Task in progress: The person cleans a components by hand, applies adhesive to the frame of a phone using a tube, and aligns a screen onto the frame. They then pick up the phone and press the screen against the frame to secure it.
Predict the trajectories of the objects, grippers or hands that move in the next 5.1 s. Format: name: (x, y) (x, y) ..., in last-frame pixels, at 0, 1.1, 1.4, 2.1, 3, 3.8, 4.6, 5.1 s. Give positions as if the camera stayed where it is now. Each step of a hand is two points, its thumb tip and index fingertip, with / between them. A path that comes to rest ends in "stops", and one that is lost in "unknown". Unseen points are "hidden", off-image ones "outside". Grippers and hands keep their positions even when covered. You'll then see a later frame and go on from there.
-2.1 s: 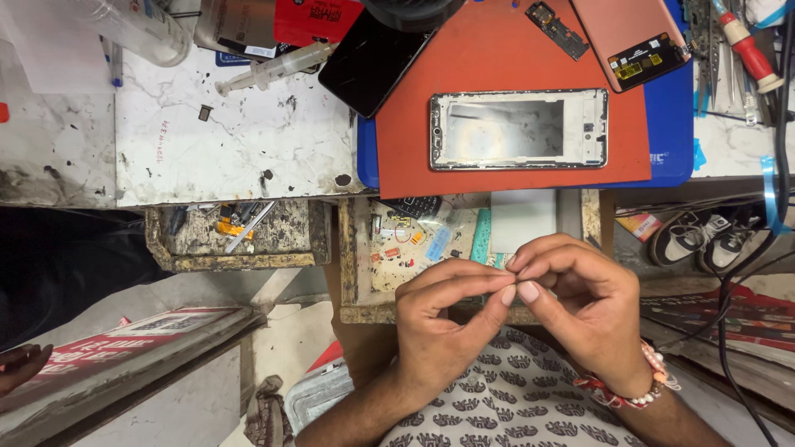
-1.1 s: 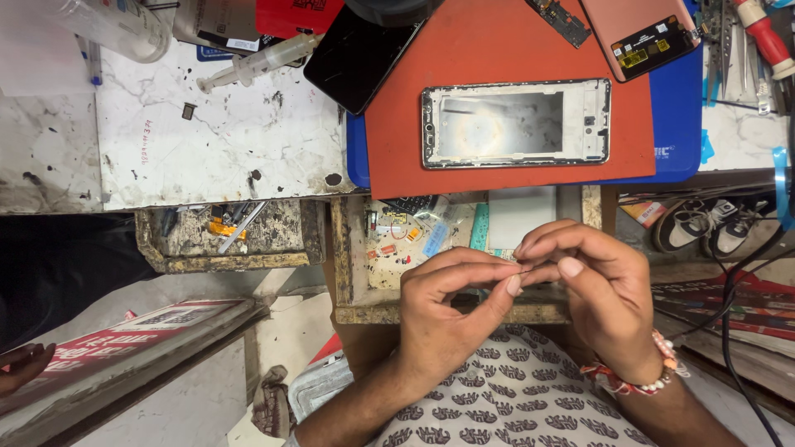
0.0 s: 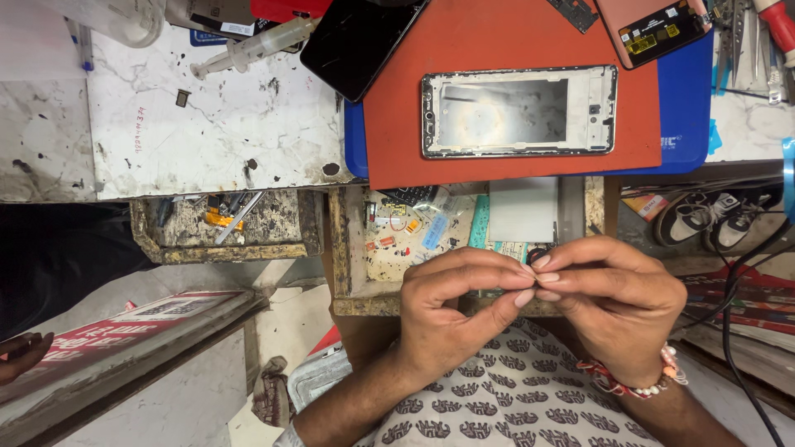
tiny phone component: (535, 281) (525, 270) (523, 269) (519, 272) (516, 268) (556, 306) (553, 300) (535, 279)
left hand: (524, 297)/(523, 281) (514, 283)/(514, 269) (509, 281)/(512, 267) (504, 281)/(512, 264) (509, 283)/(509, 268) (533, 331)/(534, 298) (535, 326)/(529, 297) (471, 255)/(476, 235)
right hand: (540, 289)/(548, 276) (533, 282)/(538, 270) (531, 281)/(536, 267) (532, 274)/(535, 261) (527, 276)/(528, 264) (560, 311)/(579, 295) (560, 308)/(570, 290) (592, 351)/(602, 332)

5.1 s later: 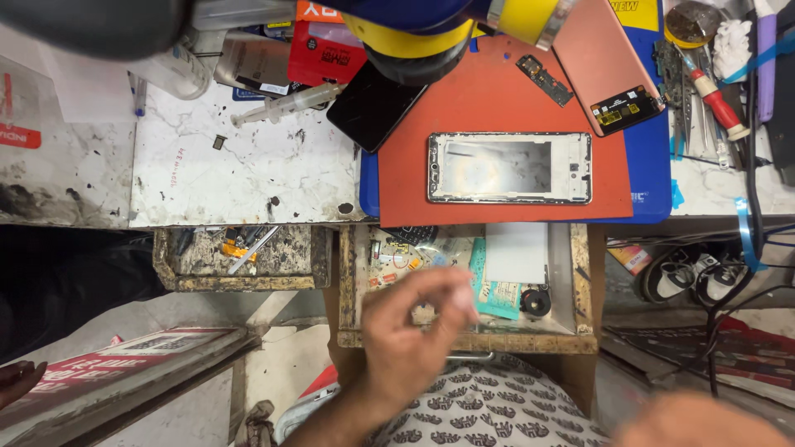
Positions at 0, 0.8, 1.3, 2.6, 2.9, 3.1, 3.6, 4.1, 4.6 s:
tiny phone component: (527, 311) (503, 281) (500, 277) (463, 157) (436, 159) stops
left hand: (470, 289)/(475, 271) (492, 295)/(489, 277) (480, 290)/(487, 272) (443, 209)/(416, 179) (435, 205)/(423, 187) stops
right hand: (579, 377)/(587, 358) (524, 293)/(520, 279) (522, 284)/(518, 274) (480, 158)/(471, 148) (452, 157)/(440, 152) (449, 154)/(438, 148) (446, 155)/(434, 150) stops

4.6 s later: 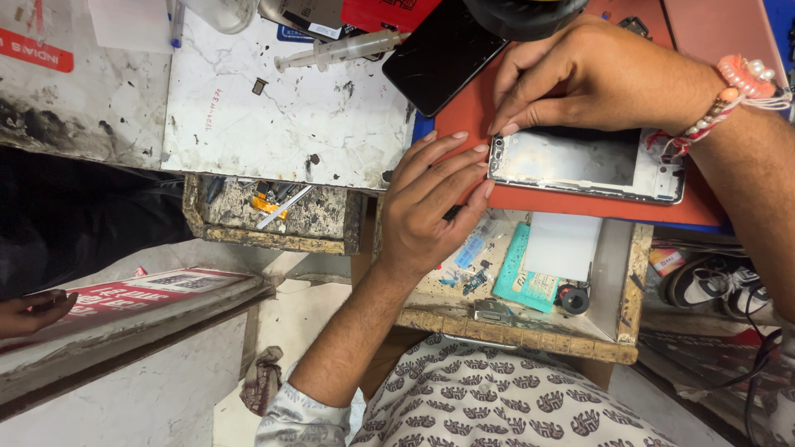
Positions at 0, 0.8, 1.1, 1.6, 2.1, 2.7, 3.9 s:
left hand: (488, 185)/(484, 169) (490, 187)/(482, 163) (489, 187)/(482, 163) (490, 186)/(495, 158) (492, 185)/(494, 154) stops
right hand: (513, 136)/(497, 129) (511, 141)/(500, 131) (512, 141)/(499, 131) (509, 142)/(498, 134) (506, 136)/(498, 125) (559, 148)/(513, 130) (557, 147)/(512, 129)

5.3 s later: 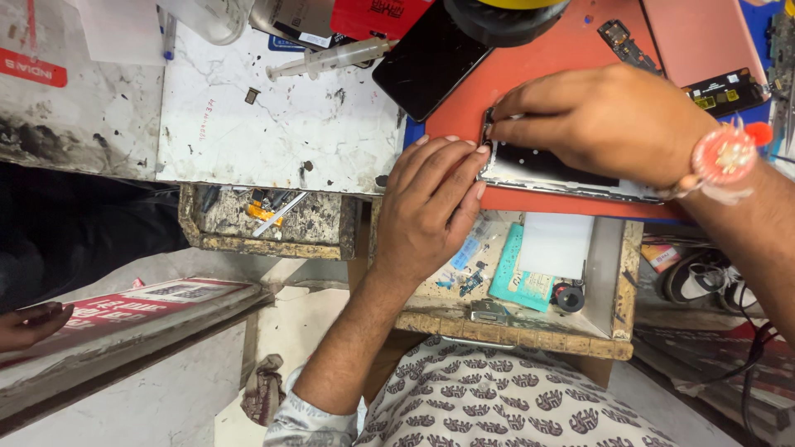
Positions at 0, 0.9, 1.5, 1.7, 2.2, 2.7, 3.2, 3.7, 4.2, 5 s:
left hand: (482, 186)/(483, 154) (482, 186)/(483, 154) (482, 186)/(483, 154) (482, 186)/(483, 154) (481, 188)/(483, 156) (481, 190)/(485, 149) (484, 194)/(474, 137) (480, 188)/(479, 141) stops
right hand: (543, 142)/(500, 126) (552, 143)/(503, 130) (549, 142)/(498, 131) (554, 141)/(499, 132) (522, 135)/(502, 125) (707, 126)/(709, 109) outside (760, 121)/outside (757, 240)/outside (584, 259)/(632, 197)

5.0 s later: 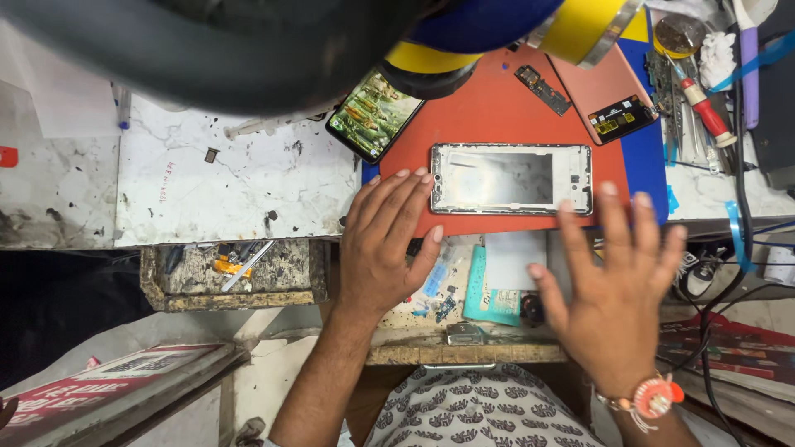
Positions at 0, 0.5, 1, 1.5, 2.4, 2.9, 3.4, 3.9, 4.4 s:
left hand: (436, 225)/(428, 178) (434, 230)/(425, 176) (434, 228)/(426, 178) (436, 227)/(428, 178) (435, 228)/(425, 176) (427, 232)/(421, 174) (425, 230)/(419, 175) (408, 238)/(418, 172) (414, 236)/(425, 174)
right hand: (532, 268)/(560, 209) (435, 222)/(451, 147) (536, 211)/(589, 145) (533, 256)/(583, 193) (465, 224)/(500, 145) (426, 233)/(441, 150) (502, 225)/(566, 156) (427, 276)/(451, 198) (519, 260)/(569, 193)

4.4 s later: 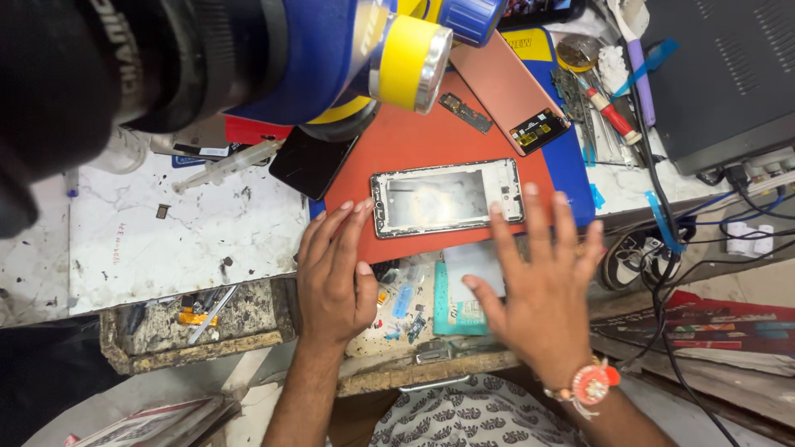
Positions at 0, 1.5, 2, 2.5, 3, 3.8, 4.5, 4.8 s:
left hand: (360, 267)/(358, 208) (357, 268)/(354, 207) (354, 271)/(352, 209) (350, 274)/(347, 209) (348, 273)/(348, 210) (349, 270)/(352, 211) (392, 249)/(335, 154) (393, 248)/(328, 154)
right hand: (462, 274)/(495, 206) (369, 247)/(395, 167) (376, 301)/(383, 221) (366, 299)/(370, 222) (366, 251)/(380, 179) (395, 288)/(414, 212) (512, 217)/(513, 177) (516, 216)/(513, 179)

